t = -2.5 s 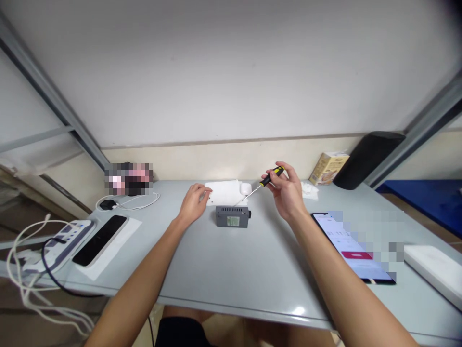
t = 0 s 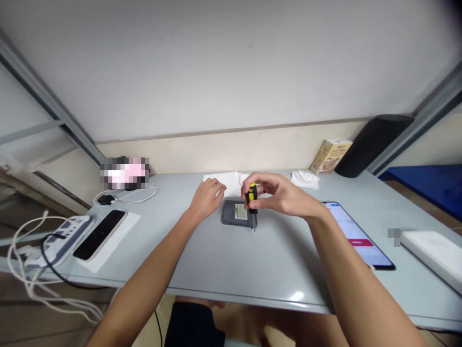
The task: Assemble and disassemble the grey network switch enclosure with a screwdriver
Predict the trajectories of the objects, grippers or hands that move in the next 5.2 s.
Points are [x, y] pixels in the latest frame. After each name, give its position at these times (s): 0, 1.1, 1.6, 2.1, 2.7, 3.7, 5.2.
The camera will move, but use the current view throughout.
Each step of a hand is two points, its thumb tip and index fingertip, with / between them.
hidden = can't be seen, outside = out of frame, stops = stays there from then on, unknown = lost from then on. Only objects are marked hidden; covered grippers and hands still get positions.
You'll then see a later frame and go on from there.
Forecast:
black and yellow screwdriver: [253, 201] [250, 176] [242, 180] [241, 180] [273, 179] [268, 214] [274, 202]
grey enclosure cover with red lettering: hidden hidden hidden hidden hidden [237, 212] [250, 214]
left hand: [223, 189]/[225, 191] [208, 190]/[221, 189] [218, 188]/[221, 187] [219, 190]/[219, 192] [234, 225]/[243, 201] [231, 196]/[233, 207] [246, 235]/[252, 206]
right hand: [247, 207]/[246, 196] [250, 171]/[262, 166] [242, 176]/[255, 172] [241, 177]/[254, 172] [268, 162]/[271, 160] [251, 207]/[248, 202] [253, 214]/[259, 203]

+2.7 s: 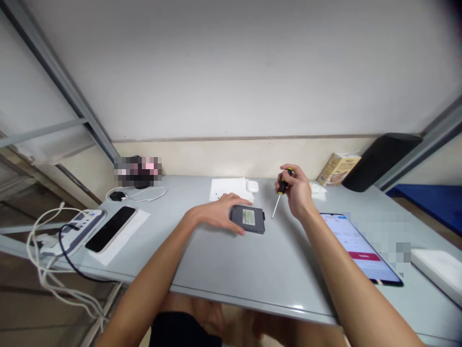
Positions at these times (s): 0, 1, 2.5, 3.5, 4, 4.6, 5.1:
black and yellow screwdriver: [282, 188] [276, 221] [283, 210] [278, 191] [281, 193] [271, 190] [272, 192]
grey network switch enclosure base: [248, 219] [247, 220] [242, 223] [238, 228] stops
grey enclosure cover with red lettering: hidden [248, 216] [260, 220] [282, 214] stops
left hand: [242, 230]/[252, 207] [240, 201]/[241, 212] [254, 240]/[260, 213] [251, 214]/[253, 213] [256, 218]/[261, 222] [254, 218]/[251, 222] [234, 190]/[234, 192]
right hand: [279, 171]/[282, 170] [260, 213]/[256, 209] [261, 220]/[267, 210] [272, 175]/[282, 173] [273, 178]/[284, 175] [270, 175]/[281, 174] [272, 175]/[282, 178]

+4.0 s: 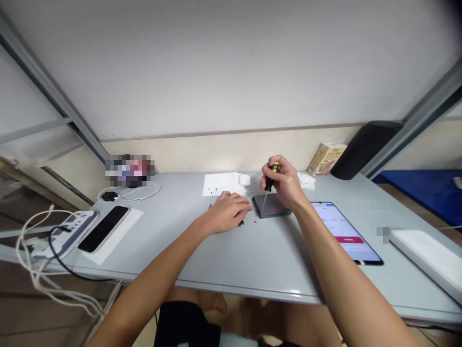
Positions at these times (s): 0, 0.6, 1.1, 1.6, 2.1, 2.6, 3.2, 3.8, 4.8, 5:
black and yellow screwdriver: [269, 183] [260, 181] [262, 183] [243, 186] [233, 188] [232, 191] [214, 187] [219, 185] stops
grey network switch enclosure base: [231, 222] [231, 222] [231, 222] [231, 222] [231, 222] [221, 216] stops
left hand: [247, 209]/[253, 213] [245, 209]/[242, 214] [227, 184]/[227, 186] [223, 190]/[226, 195] [212, 199]/[213, 205] [213, 207]/[215, 211] [215, 210]/[214, 211] stops
right hand: [261, 169]/[272, 166] [258, 166]/[269, 165] [262, 167]/[272, 169] [239, 178]/[253, 172] [231, 183]/[245, 178] [227, 189]/[239, 182] [211, 180]/[205, 180] [218, 180]/[215, 174] [220, 178]/[223, 177] [222, 178]/[222, 172]

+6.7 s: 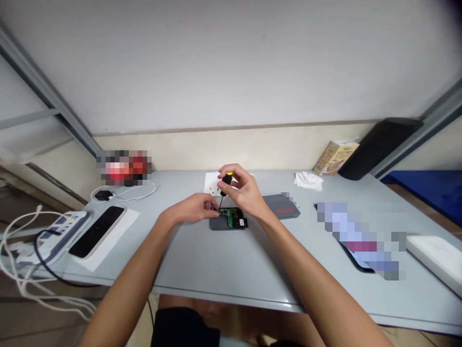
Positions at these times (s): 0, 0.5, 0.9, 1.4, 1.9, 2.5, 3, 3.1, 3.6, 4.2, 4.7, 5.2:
black and yellow screwdriver: [224, 189] [226, 187] [227, 188] [227, 187] [228, 189] [228, 189] [235, 183] [238, 182] [269, 170] [250, 217] [271, 234] [277, 224]
grey network switch enclosure base: [227, 221] [227, 221] [227, 221] [227, 222] [227, 223] [227, 221] [227, 221] [227, 221] [227, 221] [224, 220] [225, 217] [222, 212]
green circuit board: [232, 217] [232, 217] [231, 217] [231, 218] [231, 219] [231, 217] [231, 217] [231, 217] [231, 217] [230, 217] [246, 233] [242, 240]
left hand: [221, 216]/[217, 213] [222, 216]/[217, 213] [222, 215]/[217, 213] [219, 211]/[218, 213] [219, 211]/[217, 212] [218, 210]/[217, 212] [221, 206]/[219, 210] [220, 203]/[219, 207] [229, 186]/[231, 188] [224, 233]/[226, 202] [221, 230]/[221, 194] [219, 225]/[222, 198]
right hand: [220, 182]/[220, 179] [224, 181]/[223, 172] [225, 175]/[225, 171] [233, 169]/[225, 171] [239, 166]/[230, 183] [237, 168]/[229, 184] [251, 158]/[239, 177] [260, 153]/[244, 173] [307, 139]/[280, 158] [236, 233]/[231, 215] [256, 241]/[247, 231] [260, 228]/[253, 221]

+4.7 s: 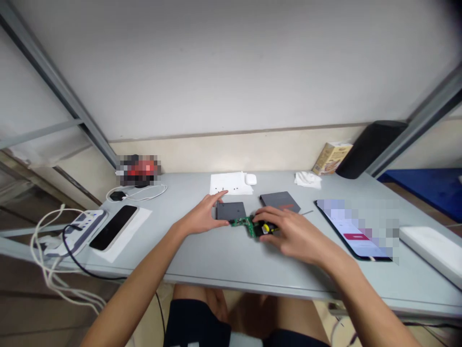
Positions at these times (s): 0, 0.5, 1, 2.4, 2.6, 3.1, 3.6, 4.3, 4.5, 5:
black and yellow screwdriver: [274, 226] [280, 217] [265, 199] stops
grey enclosure cover with red lettering: [280, 202] [280, 202] [261, 206] [261, 206] [261, 206] hidden hidden hidden hidden hidden
right hand: [261, 233]/[253, 224] [264, 220]/[258, 216] [251, 202]/[251, 203] [255, 194]/[253, 194] stops

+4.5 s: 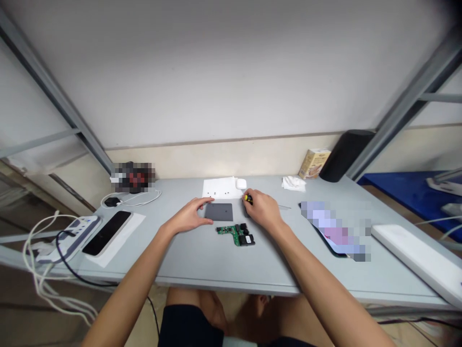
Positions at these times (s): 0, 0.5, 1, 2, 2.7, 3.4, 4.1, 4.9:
left hand: [213, 223]/[214, 201] [214, 224]/[214, 201] [215, 224]/[215, 200] [225, 231]/[223, 226] [215, 219]/[218, 207] [215, 221]/[218, 207] [215, 222]/[219, 207] [216, 218]/[218, 206]

